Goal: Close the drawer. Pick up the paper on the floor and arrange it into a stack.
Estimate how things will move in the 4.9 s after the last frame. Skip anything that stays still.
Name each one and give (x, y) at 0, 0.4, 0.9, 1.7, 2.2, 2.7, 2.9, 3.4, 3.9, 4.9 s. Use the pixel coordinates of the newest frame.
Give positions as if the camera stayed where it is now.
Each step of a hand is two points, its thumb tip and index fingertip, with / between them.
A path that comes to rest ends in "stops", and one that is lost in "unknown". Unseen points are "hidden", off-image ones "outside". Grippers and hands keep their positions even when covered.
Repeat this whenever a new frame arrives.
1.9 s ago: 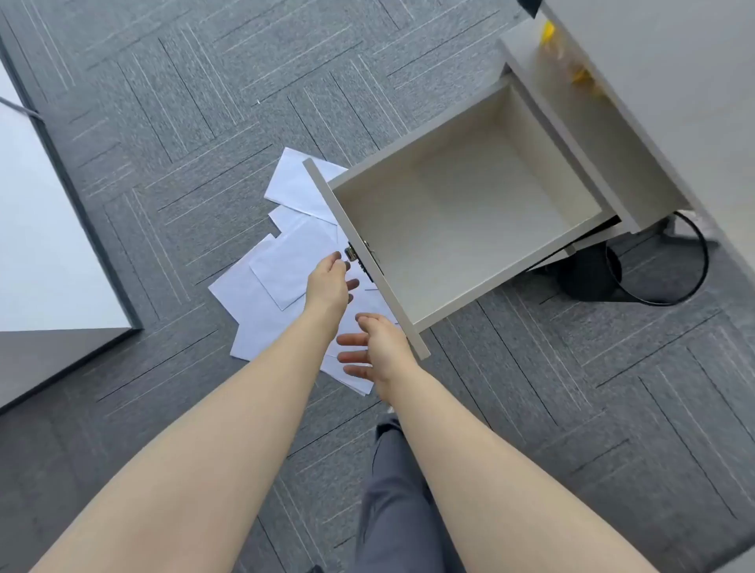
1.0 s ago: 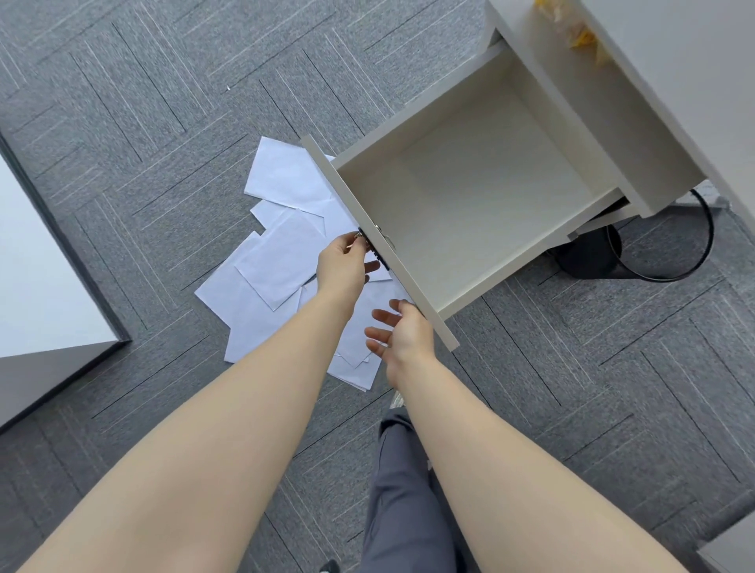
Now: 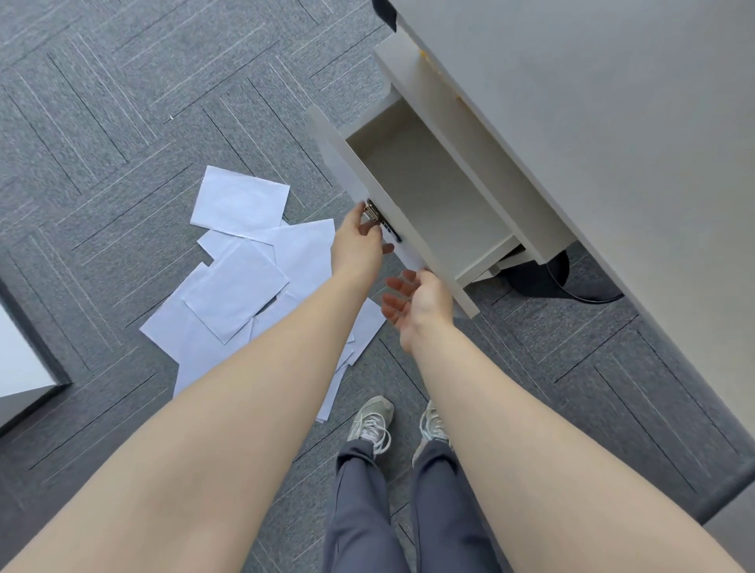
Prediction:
grey cabinet drawer: (419, 195) (435, 185) (442, 175) (448, 174) (448, 174) (448, 174) (448, 174) (448, 174) (448, 174) hidden
small silver key: (369, 211) (407, 182) (434, 166) (433, 164) (435, 164) (434, 161) (433, 163) (431, 167) (431, 167) hidden
left hand: (374, 232)/(368, 201) (403, 212)/(400, 174) (424, 201)/(422, 156) (433, 171)/(422, 166) (425, 172)/(417, 167) (430, 163)/(419, 178) (434, 166)/(419, 181) (334, 253)/(341, 276) (196, 385)/(220, 390) (255, 395)/(256, 398)
right hand: (416, 274)/(400, 276) (454, 245)/(435, 246) (483, 231)/(461, 234) (484, 226)/(466, 231) (481, 233)/(463, 233) (481, 232)/(463, 232) (479, 232)/(462, 230) (389, 249)/(379, 254) (217, 334)/(213, 341) (286, 343)/(289, 343)

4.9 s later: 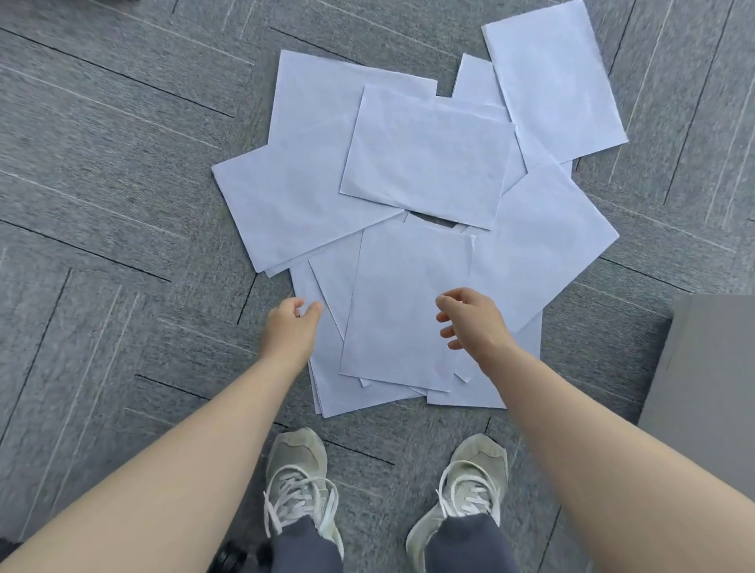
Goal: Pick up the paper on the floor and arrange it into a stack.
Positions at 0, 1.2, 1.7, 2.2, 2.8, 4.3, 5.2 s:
stack of white paper: (401, 307) (367, 311) (345, 311) (340, 311) (325, 313) (306, 298) (315, 283)
white paper sheet: (427, 157) (427, 157) (430, 159) (440, 153) (310, 190) (283, 233) (321, 268)
left hand: (316, 302)/(305, 301) (331, 298)/(326, 295) (301, 301)/(300, 291) (297, 299)/(295, 286) (293, 285)/(268, 238) (260, 271)/(265, 262) (276, 287)/(273, 277)
right hand: (442, 302)/(437, 304) (417, 288)/(431, 262) (414, 215)/(406, 181) (424, 190)/(413, 184) (291, 241)/(285, 221) (328, 237)/(308, 230) (376, 310)/(356, 311)

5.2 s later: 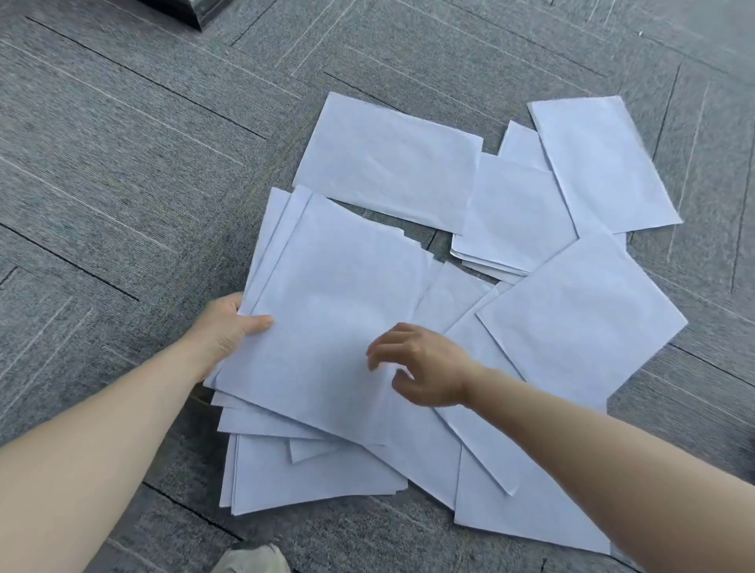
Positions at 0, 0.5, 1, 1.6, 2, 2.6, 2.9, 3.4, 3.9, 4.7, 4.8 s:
stack of white paper: (324, 325) (303, 289) (292, 296) (300, 301) (305, 295) (308, 297) (308, 299) (308, 301) (299, 307) (271, 308) (256, 304)
white paper sheet: (330, 313) (310, 279) (299, 292) (307, 297) (313, 293) (316, 295) (314, 297) (316, 299) (306, 306) (277, 304) (264, 301)
white paper sheet: (584, 319) (596, 321) (548, 352) (558, 355) (543, 390) (543, 397) (546, 396) (551, 399) (522, 385) stops
left hand: (272, 324)/(271, 311) (252, 299)/(250, 289) (239, 311)/(243, 304) (247, 313)/(249, 299) (258, 311)/(259, 300) (259, 311)/(259, 293) (256, 313)/(257, 296) (258, 312)/(261, 300) (247, 318)/(253, 303) (217, 320)/(219, 304) (203, 321)/(203, 308)
right hand: (402, 369)/(372, 369) (517, 366)/(522, 313) (485, 404)/(474, 392) (512, 409)/(486, 367) (534, 527)/(492, 456) (489, 527)/(465, 448) (505, 531)/(477, 452) (505, 500)/(482, 450) (437, 443)/(424, 386) (443, 419)/(430, 367) (441, 414)/(427, 357)

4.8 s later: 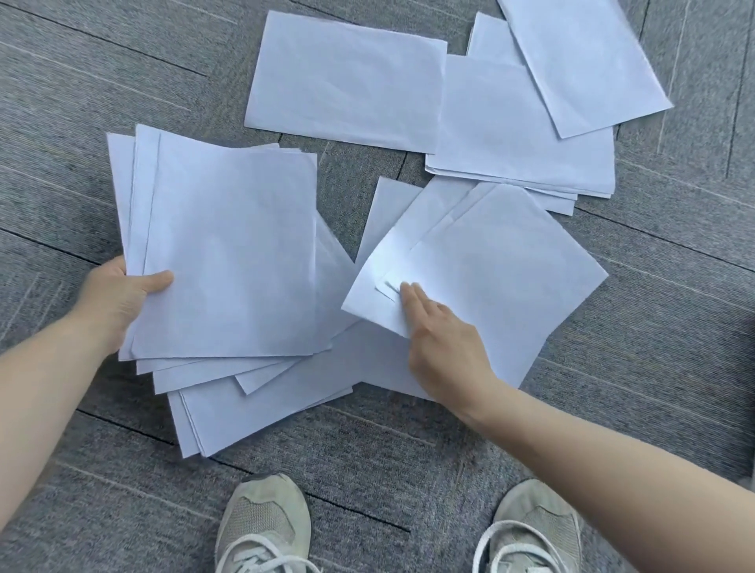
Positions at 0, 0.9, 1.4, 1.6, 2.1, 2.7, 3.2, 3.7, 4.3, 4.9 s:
stack of white paper: (226, 254) (221, 257) (219, 262) (251, 267) (329, 268) (335, 269) (350, 266) (322, 249) (330, 246) (336, 264)
white paper sheet: (231, 248) (224, 252) (221, 256) (247, 261) hidden hidden hidden hidden hidden hidden
white paper sheet: (501, 284) (489, 280) (467, 249) (409, 236) (363, 240) (367, 245) (372, 247) (331, 228) (336, 222) hidden
thin bunch of white sheets: (516, 125) (516, 125) (516, 125) (516, 125) (516, 125) (516, 125) (516, 125) (507, 118) (520, 142) (361, 227)
left hand: (174, 277)/(170, 263) (166, 280)/(157, 263) (162, 283)/(156, 266) (204, 283)/(202, 269) (251, 238)/(269, 254) (277, 272)/(267, 254) (305, 280)/(281, 255) (262, 271)/(242, 244) (271, 269)/(250, 244) (277, 273)/(268, 247)
right hand: (426, 334)/(407, 282) (395, 374)/(381, 313) (415, 300)/(394, 246) (363, 307)/(338, 253) (319, 333)/(283, 296) (343, 280)/(347, 262) (382, 281)/(380, 240) (480, 193)/(482, 137) (488, 164)/(477, 164) (300, 262)/(311, 249)

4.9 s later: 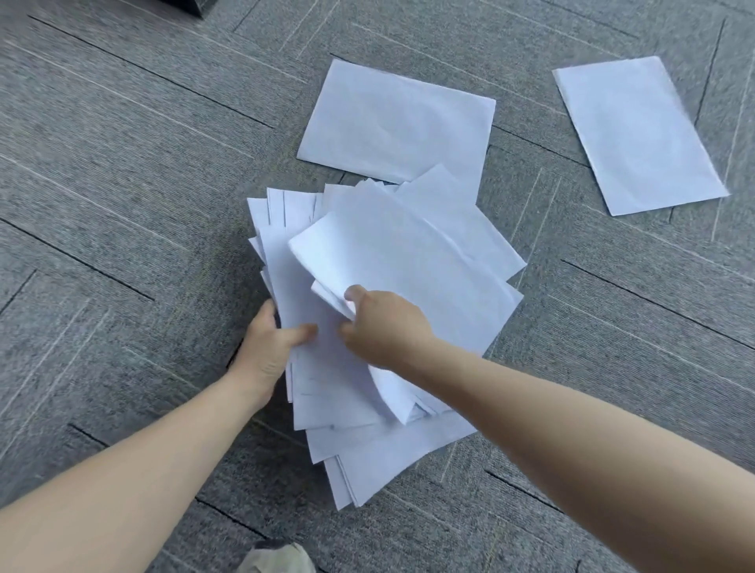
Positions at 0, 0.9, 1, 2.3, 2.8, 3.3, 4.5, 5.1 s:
stack of white paper: (377, 325) (379, 320) (379, 322) (403, 309) (396, 307) (387, 316) stops
thin bunch of white sheets: (407, 289) (396, 291) (396, 292) (445, 269) (429, 280) (396, 290) (396, 286) (388, 288)
white paper sheet: (639, 135) (639, 135) (639, 135) (639, 135) (639, 135) (639, 135) (539, 108) (437, 120)
left hand: (320, 329)/(312, 299) (309, 321)/(308, 307) (310, 322)/(308, 306) (318, 311)/(318, 301) (315, 286)/(322, 287) (335, 312)/(329, 301) (334, 310)/(329, 299) (333, 318)/(331, 302)
right hand: (344, 320)/(354, 306) (429, 271)/(462, 252) (439, 275)/(464, 269) (503, 276)/(500, 275) (487, 256)/(480, 267) (514, 214)/(512, 206) (525, 176)/(502, 156) (456, 189)/(450, 174)

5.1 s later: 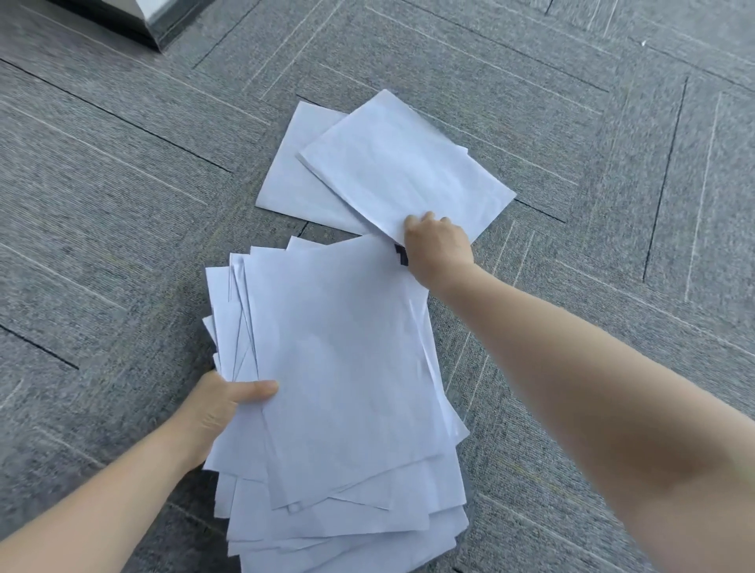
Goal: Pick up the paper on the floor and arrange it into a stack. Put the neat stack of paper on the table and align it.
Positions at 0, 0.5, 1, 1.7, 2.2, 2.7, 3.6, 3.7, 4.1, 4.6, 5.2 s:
stack of white paper: (342, 384) (337, 382) (334, 405) (336, 394) (359, 393) (374, 361) hidden hidden hidden hidden hidden
white paper sheet: (407, 169) (401, 175) (346, 340) (331, 389) (358, 393) (374, 359) hidden hidden hidden hidden hidden
white paper sheet: (324, 177) (368, 163) (271, 277) (255, 291) (271, 289) (279, 238) hidden hidden hidden hidden hidden
left hand: (283, 395)/(284, 370) (277, 389)/(279, 373) (263, 378)/(277, 379) (280, 379)/(274, 357) (295, 396)/(294, 375) (306, 376)/(307, 349) unknown
right hand: (425, 244)/(419, 226) (434, 231)/(425, 221) (342, 398)/(329, 385) (385, 366)/(402, 331) (415, 354)/(423, 346) (426, 341)/(431, 321) unknown

